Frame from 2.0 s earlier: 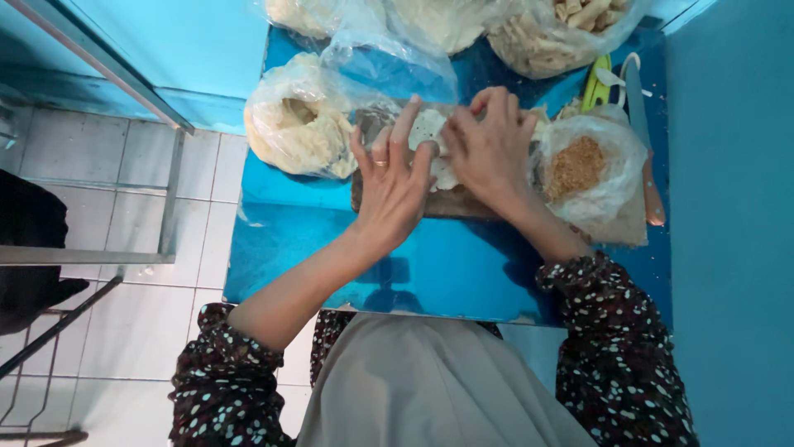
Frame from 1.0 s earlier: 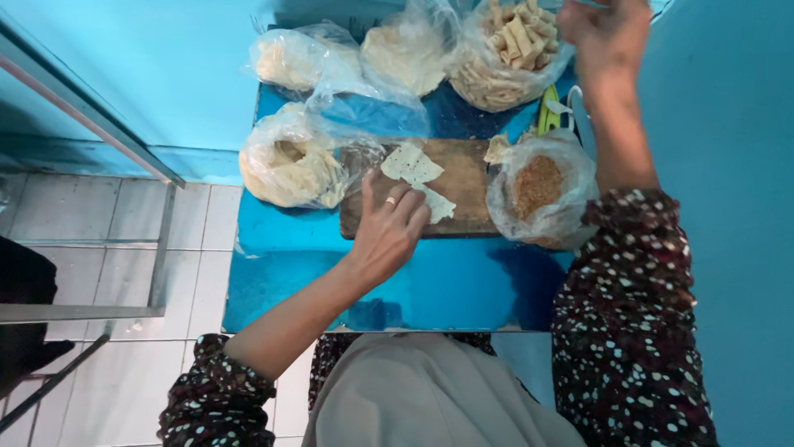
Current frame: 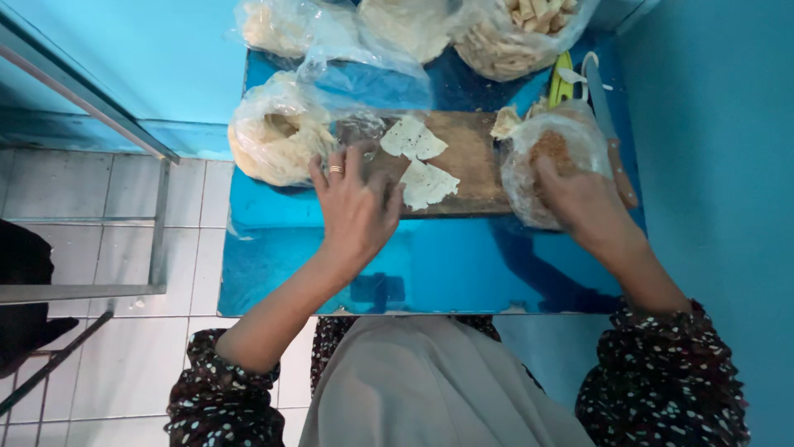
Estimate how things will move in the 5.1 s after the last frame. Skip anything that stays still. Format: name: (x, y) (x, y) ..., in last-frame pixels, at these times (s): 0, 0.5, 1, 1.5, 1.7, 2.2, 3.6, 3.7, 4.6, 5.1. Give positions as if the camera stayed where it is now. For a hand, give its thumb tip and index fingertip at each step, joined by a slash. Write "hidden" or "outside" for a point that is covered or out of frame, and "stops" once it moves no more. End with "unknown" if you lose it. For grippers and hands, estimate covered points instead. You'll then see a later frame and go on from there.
left hand: (398, 189)/(385, 185) (405, 198)/(391, 177) (405, 196)/(398, 182) (396, 199)/(403, 182) (393, 199)/(401, 178) (390, 196)/(398, 174) (410, 186)/(420, 175) (401, 186)/(419, 175) (413, 206)/(402, 185) (418, 205)/(410, 198)
right hand: (551, 191)/(546, 165) (429, 189)/(436, 163) (448, 193)/(436, 174) (482, 168)/(487, 137) (554, 156)/(567, 137) (516, 166)/(535, 149) (449, 185)/(455, 152) (450, 188)/(456, 154) (442, 190)/(446, 156) (438, 188)/(446, 156)

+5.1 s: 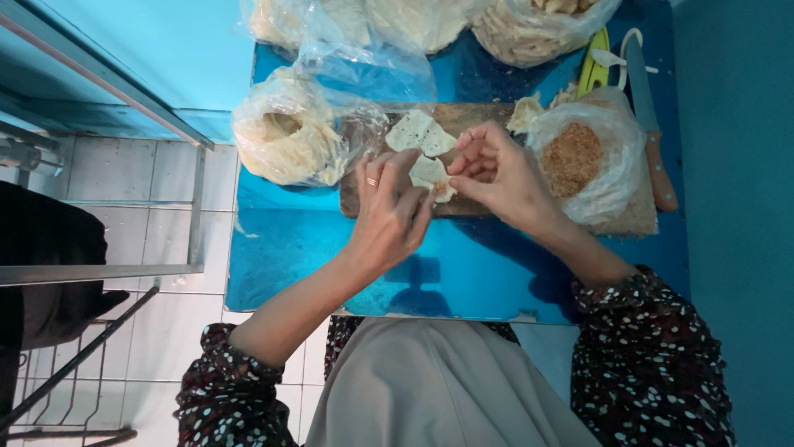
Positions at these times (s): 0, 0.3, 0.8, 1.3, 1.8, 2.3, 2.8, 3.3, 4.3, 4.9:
ragged pastry wrapper: (433, 179) (429, 179) (426, 174) (422, 171) (420, 175) (420, 179) (425, 176) (421, 178) (413, 158) (450, 162)
left hand: (430, 201)/(422, 195) (428, 203)/(425, 193) (423, 192)/(421, 188) (420, 189)/(421, 177) (418, 192)/(416, 183) (413, 189)/(411, 175) (420, 189)/(416, 182) (418, 191)/(415, 179) (394, 149)/(399, 133) (406, 156)/(404, 141)
right hand: (453, 183)/(462, 149) (441, 186)/(451, 153) (441, 202)/(442, 162) (434, 182)/(435, 152) (442, 186)/(444, 166) (434, 188)/(437, 173) (433, 186)/(439, 156) (429, 187)/(433, 175) (425, 161)/(418, 138) (465, 157)/(459, 107)

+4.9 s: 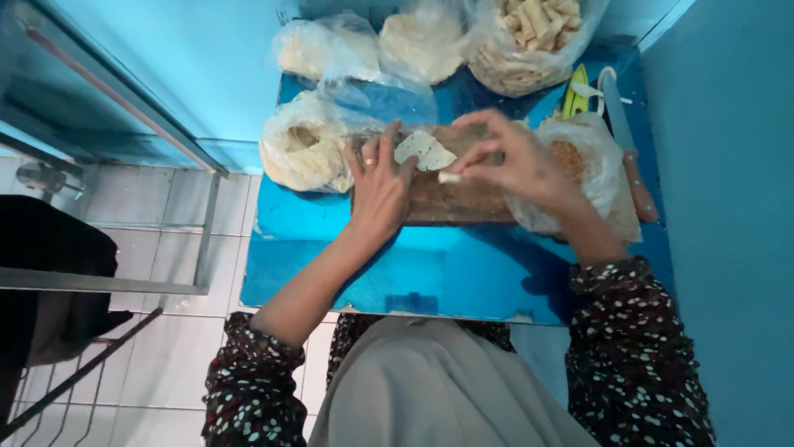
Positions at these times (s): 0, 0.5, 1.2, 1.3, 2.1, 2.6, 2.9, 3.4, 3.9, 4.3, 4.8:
speckled pastry wrapper: (426, 150) (435, 155) (426, 205) (429, 205) (429, 197) stops
left hand: (409, 175)/(408, 162) (421, 165)/(420, 147) (409, 233)/(413, 212) (405, 228)/(413, 207) (403, 194)/(411, 171) (395, 201)/(400, 176) (396, 205)/(403, 181) (399, 205)/(405, 179) (407, 200)/(415, 179) (417, 200)/(428, 176) (420, 210)/(426, 186)
right hand: (463, 174)/(457, 130) outside (550, 176)/(552, 148) (538, 177)/(544, 152) (554, 178)/(562, 156) (556, 171)/(575, 148) (468, 190)/(482, 161) (433, 214)/(421, 197) (459, 210)/(460, 171) (456, 204)/(462, 166) (446, 201)/(456, 166)

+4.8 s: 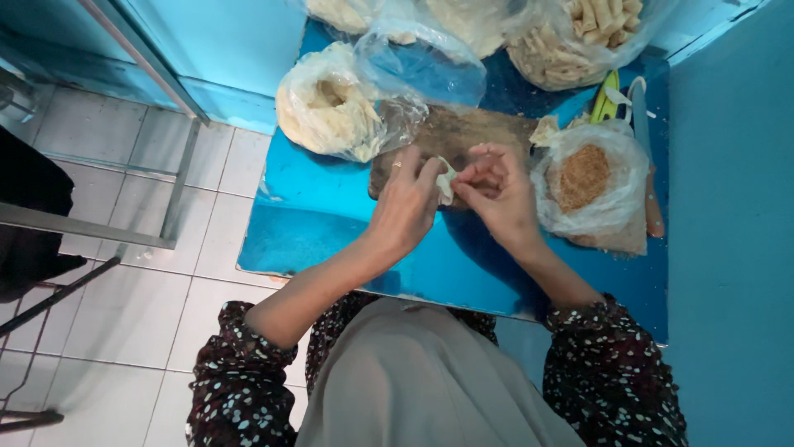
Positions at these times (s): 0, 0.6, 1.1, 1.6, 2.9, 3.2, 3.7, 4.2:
speckled pastry wrapper: (444, 183) (439, 180) (435, 175) (437, 174) (434, 165) (436, 167) (439, 170) hidden
left hand: (432, 193)/(443, 169) (416, 198)/(415, 196) (420, 195)/(418, 187) (433, 185)/(429, 171) (424, 170)/(424, 161) (429, 178)/(425, 166) (424, 175)/(431, 152) (424, 175)/(423, 158)
right hand: (457, 187)/(473, 153) (451, 213)/(456, 176) (445, 186)/(456, 156) (447, 187)/(455, 162) (442, 180)/(446, 168) (444, 177)/(452, 157) (443, 174)/(452, 163) (445, 172)/(451, 156)

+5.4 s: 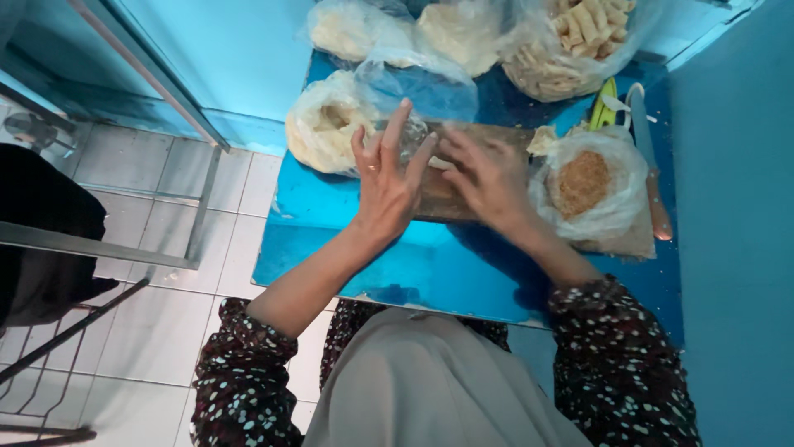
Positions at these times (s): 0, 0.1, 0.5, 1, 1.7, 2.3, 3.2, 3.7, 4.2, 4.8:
speckled pastry wrapper: (439, 163) (437, 162) (441, 189) (425, 190) (441, 179) (461, 211) (454, 215) (455, 218) (464, 243) (456, 237)
left hand: (414, 163)/(431, 134) (416, 164)/(433, 136) (410, 171)/(428, 139) (407, 164)/(420, 133) (407, 163)/(416, 140) (454, 214)/(463, 196) (445, 225)/(448, 209) (446, 229)/(449, 209) (454, 245)/(461, 225) (444, 261)/(463, 230)
right hand: (449, 171)/(451, 130) (442, 168)/(441, 140) (456, 189)/(438, 163) (427, 208)/(420, 154) (442, 186)/(439, 143) (474, 214)/(476, 162) (467, 235)/(487, 179) (481, 224)/(485, 164) (475, 234)/(467, 192) (465, 236)/(489, 208)

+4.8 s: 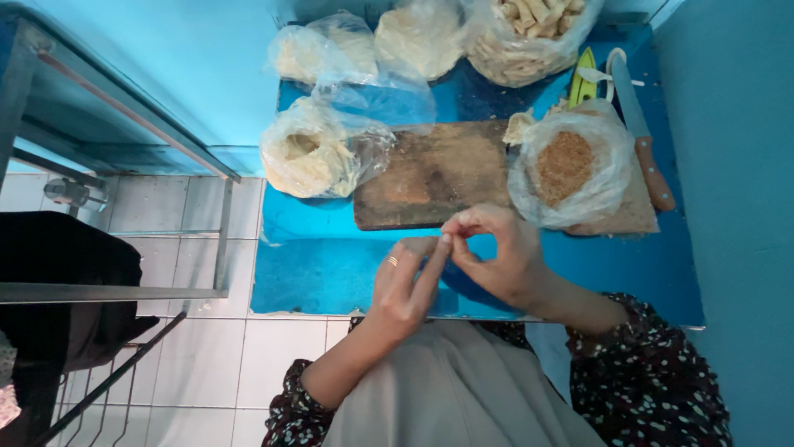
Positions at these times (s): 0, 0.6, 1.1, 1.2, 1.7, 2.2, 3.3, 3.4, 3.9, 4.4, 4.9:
stack of cut pastry wrappers: (354, 53) (354, 53) (354, 53) (354, 53) (354, 53) hidden (375, 57) (384, 77) (378, 79) (386, 139) (436, 27)
clear plastic bag of cut wrappers: (341, 62) (341, 62) (341, 62) (341, 62) (341, 62) (341, 62) (354, 59) (361, 64) (364, 72) (350, 64) (362, 53)
left hand: (435, 266)/(445, 233) (436, 242)/(418, 218) (437, 242)/(425, 218) (436, 240)/(430, 220) (372, 237)/(351, 213) (355, 244)/(338, 222) (355, 38)/(349, 6) (349, 36)/(351, 16) (354, 36)/(361, 18) outside (342, 13)/outside
right hand: (453, 237)/(469, 206) (462, 236)/(470, 176) (461, 226)/(456, 176) (456, 233)/(450, 183) (535, 21)/outside (316, 59)/(297, 36) (348, 38)/(331, 25) (365, 72)/(342, 48) (368, 50)/(346, 36) (394, 146)/(376, 108) (461, 31)/outside

